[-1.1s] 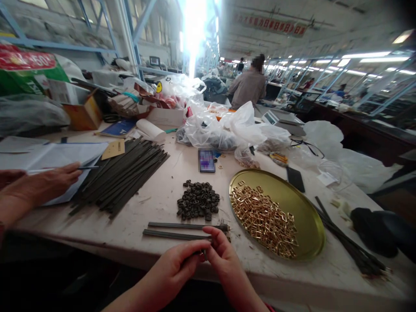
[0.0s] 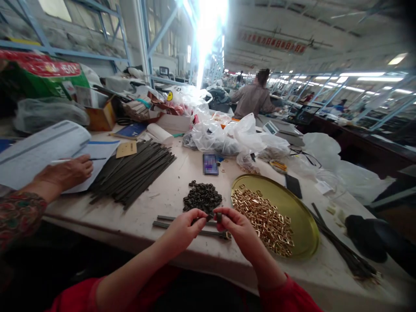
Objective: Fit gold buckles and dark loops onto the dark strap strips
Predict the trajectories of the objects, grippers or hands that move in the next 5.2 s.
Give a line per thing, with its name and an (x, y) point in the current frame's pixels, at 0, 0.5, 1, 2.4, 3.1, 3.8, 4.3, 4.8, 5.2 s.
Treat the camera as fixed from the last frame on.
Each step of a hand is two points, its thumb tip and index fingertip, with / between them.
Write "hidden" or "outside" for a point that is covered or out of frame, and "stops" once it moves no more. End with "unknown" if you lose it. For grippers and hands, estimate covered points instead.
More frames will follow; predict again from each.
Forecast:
dark strap with gold buckle: (207, 218) (207, 228) (210, 226) (203, 242) (203, 253) (203, 258) (207, 245) (208, 248) (208, 256)
small dark loop: (218, 217) (211, 226) (213, 227) (204, 243) (205, 254) (205, 256) (206, 245) (207, 249) (207, 255)
left hand: (207, 221)/(207, 224) (209, 228)/(210, 234) (210, 228)/(212, 216) (200, 246)/(204, 219) (201, 258)/(208, 229) (207, 261)/(203, 260) (207, 246)/(206, 250) (206, 251)/(202, 268) (207, 263)/(203, 282)
right hand: (220, 214)/(214, 211) (213, 227)/(209, 223) (220, 222)/(213, 228) (204, 245)/(200, 244) (201, 261)/(202, 243) (211, 244)/(210, 253) (208, 241)/(205, 248) (211, 248)/(203, 238) (206, 265)/(199, 250)

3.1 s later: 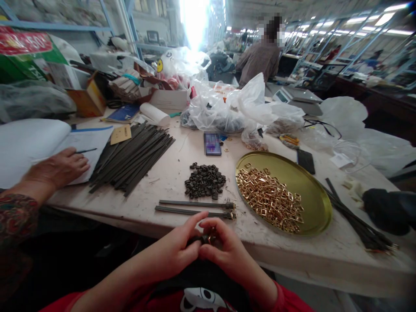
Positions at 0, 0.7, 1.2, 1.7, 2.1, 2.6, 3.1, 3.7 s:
dark strap with gold buckle: (202, 240) (202, 245) (207, 230) (208, 233) (208, 242) (206, 247) (209, 244) (203, 208)
small dark loop: (205, 239) (205, 242) (207, 229) (208, 234) (207, 240) (207, 246) hidden hidden
left hand: (200, 244)/(208, 214) (206, 248)/(204, 245) (207, 231)/(208, 234) (206, 236)/(203, 251) (208, 248)/(204, 266) (202, 250)/(200, 265) (203, 249)/(205, 259) (190, 203)/(190, 208)
right hand: (200, 247)/(201, 229) (211, 230)/(211, 237) (208, 225)/(206, 231) (211, 233)/(203, 222) (207, 250)/(200, 234) (218, 241)/(212, 244) (202, 253)/(202, 243) (223, 213)/(221, 204)

